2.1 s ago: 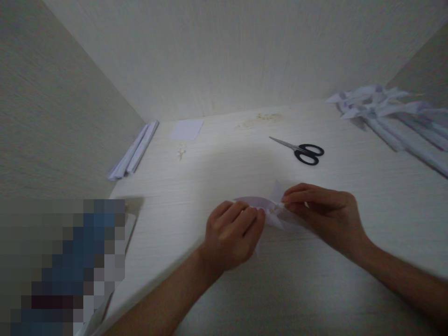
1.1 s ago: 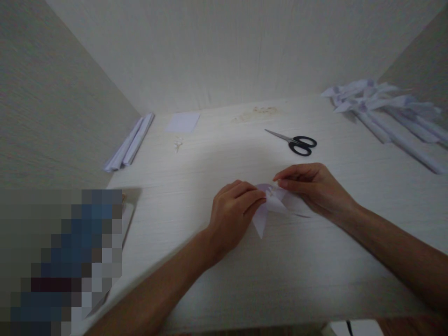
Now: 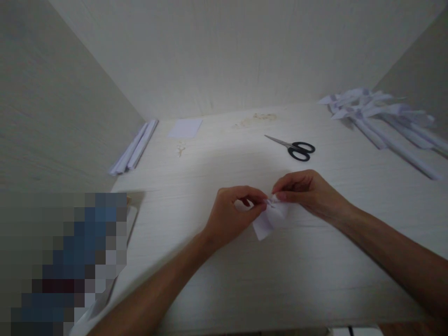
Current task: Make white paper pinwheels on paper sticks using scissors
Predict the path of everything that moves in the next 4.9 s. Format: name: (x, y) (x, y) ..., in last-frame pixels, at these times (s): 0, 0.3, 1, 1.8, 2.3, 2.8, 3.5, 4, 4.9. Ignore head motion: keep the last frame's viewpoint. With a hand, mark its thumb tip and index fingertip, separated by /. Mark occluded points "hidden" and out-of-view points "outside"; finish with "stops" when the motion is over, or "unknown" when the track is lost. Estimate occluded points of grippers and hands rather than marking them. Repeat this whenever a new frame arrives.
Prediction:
white paper pinwheel head: (270, 212) (274, 211) (277, 191) (275, 192) (274, 193) (276, 194) (266, 190) (264, 198) (270, 208)
left hand: (264, 205)/(267, 203) (266, 204)/(259, 199) (236, 173)/(243, 173) (262, 199)/(267, 192) (265, 198)/(269, 191) (268, 202)/(270, 194) (255, 194)/(260, 196) (263, 199)/(273, 202) (259, 206)/(256, 207)
right hand: (275, 199)/(274, 193) (273, 194)/(274, 192) (279, 183)/(278, 179) (275, 194)/(271, 186) (274, 197)/(268, 188) unknown

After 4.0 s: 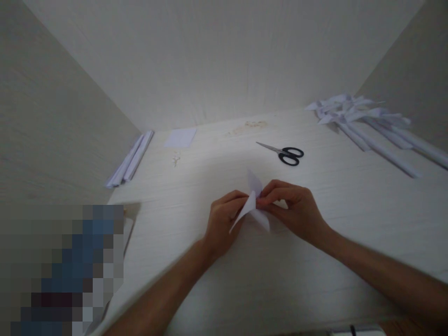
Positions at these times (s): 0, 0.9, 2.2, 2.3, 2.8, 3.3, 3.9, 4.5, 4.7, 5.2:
white paper pinwheel head: (253, 205) (258, 216) (262, 220) (262, 220) (314, 173) (300, 166) (292, 166) (280, 169) (280, 170) (268, 169)
rolled white paper stick: hidden hidden (143, 136) (146, 136) (242, 208) (241, 229) (243, 234) (246, 236) (245, 236) (254, 249)
left hand: (253, 206)/(262, 209) (250, 213)/(247, 214) (149, 154)/(146, 153) (145, 151)/(146, 151) (242, 193)/(244, 161) (249, 202)/(258, 186) (255, 208)/(263, 191) (258, 211)/(268, 196) (259, 212)/(269, 197) (259, 214)/(268, 203)
right hand: (257, 204)/(258, 205) (263, 222)/(260, 213) (265, 229)/(266, 219) (267, 228)/(267, 221) (317, 177)/(301, 171) (301, 164)/(291, 169) (290, 168)/(283, 170) (285, 176)/(271, 163) (283, 176)/(277, 164) (300, 171)/(278, 148)

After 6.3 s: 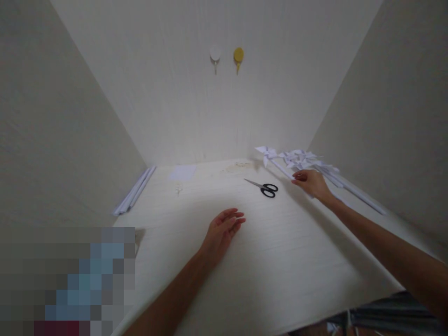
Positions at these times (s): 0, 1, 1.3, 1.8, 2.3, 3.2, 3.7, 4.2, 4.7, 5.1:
white square paper sheet: (183, 173) (183, 173) (183, 173) (185, 173) (186, 172) (251, 206) (246, 243) (248, 241) stops
left hand: (238, 219)/(236, 211) (224, 204)/(224, 207) (189, 178)/(188, 175) unknown
right hand: (292, 181)/(293, 179) (260, 185)/(259, 188) (244, 206)/(239, 208) (244, 204)/(239, 207) (244, 203)/(239, 207) (269, 212)/(268, 197) (262, 246)/(258, 248) (252, 229)/(255, 237) (254, 225)/(257, 234) (255, 225)/(257, 234)

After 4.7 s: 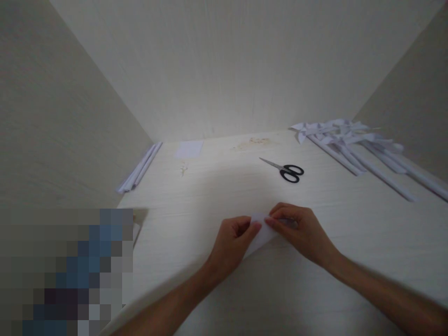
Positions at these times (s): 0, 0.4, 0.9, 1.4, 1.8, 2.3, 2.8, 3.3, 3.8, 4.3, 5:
white square paper sheet: (260, 234) (260, 234) (260, 235) (279, 263) (274, 225) (269, 221) (272, 224) (263, 222) (262, 231) (260, 235) (264, 238)
left hand: (261, 224)/(258, 239) (258, 221)/(251, 239) (257, 219)/(249, 239) (277, 240)/(258, 255) (269, 245)/(277, 225) (270, 271)/(276, 229) (278, 298)/(294, 256) (243, 204)/(244, 211) (243, 210)/(240, 220) (252, 218)/(247, 232) (246, 212)/(245, 224)
right hand: (265, 218)/(268, 229) (267, 218)/(268, 230) (266, 221)/(269, 231) (271, 233)/(282, 246) (273, 202)/(278, 212) (273, 203)/(277, 212) (272, 204)/(276, 213) (272, 201)/(281, 215) (272, 237)/(257, 237) (261, 247)/(262, 251) (276, 243)/(257, 244)

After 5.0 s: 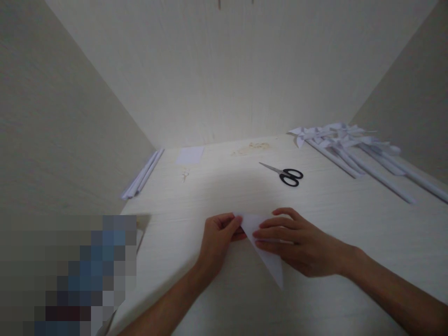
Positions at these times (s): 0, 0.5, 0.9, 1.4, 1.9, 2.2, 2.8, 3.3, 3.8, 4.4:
white square paper sheet: (264, 243) (265, 236) (267, 242) (268, 244) (287, 285) (277, 259) (274, 240) (274, 239) (275, 240) (272, 236)
left hand: (247, 217)/(246, 228) (260, 229)/(266, 238) (263, 234)/(272, 239) (263, 231)/(269, 246) (280, 257)/(275, 276) (276, 247)/(272, 265) (270, 246)/(269, 235) (268, 242)/(261, 240) (267, 239)/(268, 254) (271, 238)/(278, 260)
right hand: (277, 248)/(258, 249) (262, 232)/(268, 241) (260, 235)/(273, 247) (259, 236)/(273, 249) (262, 252)/(282, 261) (267, 222)/(285, 237) (283, 216)/(293, 233) (284, 217)/(294, 235) (285, 217)/(295, 236) (287, 212)/(296, 232)

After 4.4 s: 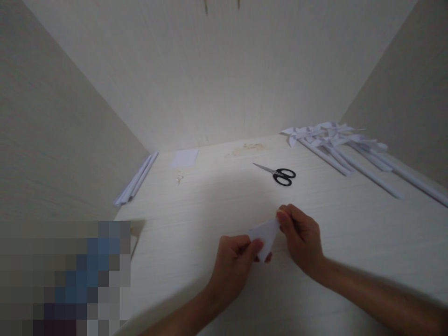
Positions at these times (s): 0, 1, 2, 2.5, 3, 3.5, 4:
white square paper sheet: (265, 237) (238, 219) (222, 217) (223, 224) stops
black-handled scissors: (277, 173) (277, 173) (275, 186) (256, 232) (256, 237) (256, 237) (271, 196)
left hand: (264, 238)/(271, 260) (233, 211)/(231, 221) (233, 214)/(234, 214) (235, 215)/(235, 214) (235, 214)/(236, 213) (235, 215)/(236, 214) (238, 220)/(233, 215)
right hand: (279, 213)/(288, 232) (249, 239)/(256, 251) (282, 194)/(278, 191) (253, 246)/(252, 231) (253, 251)/(251, 239) (252, 252)/(252, 243) (277, 203)/(271, 199)

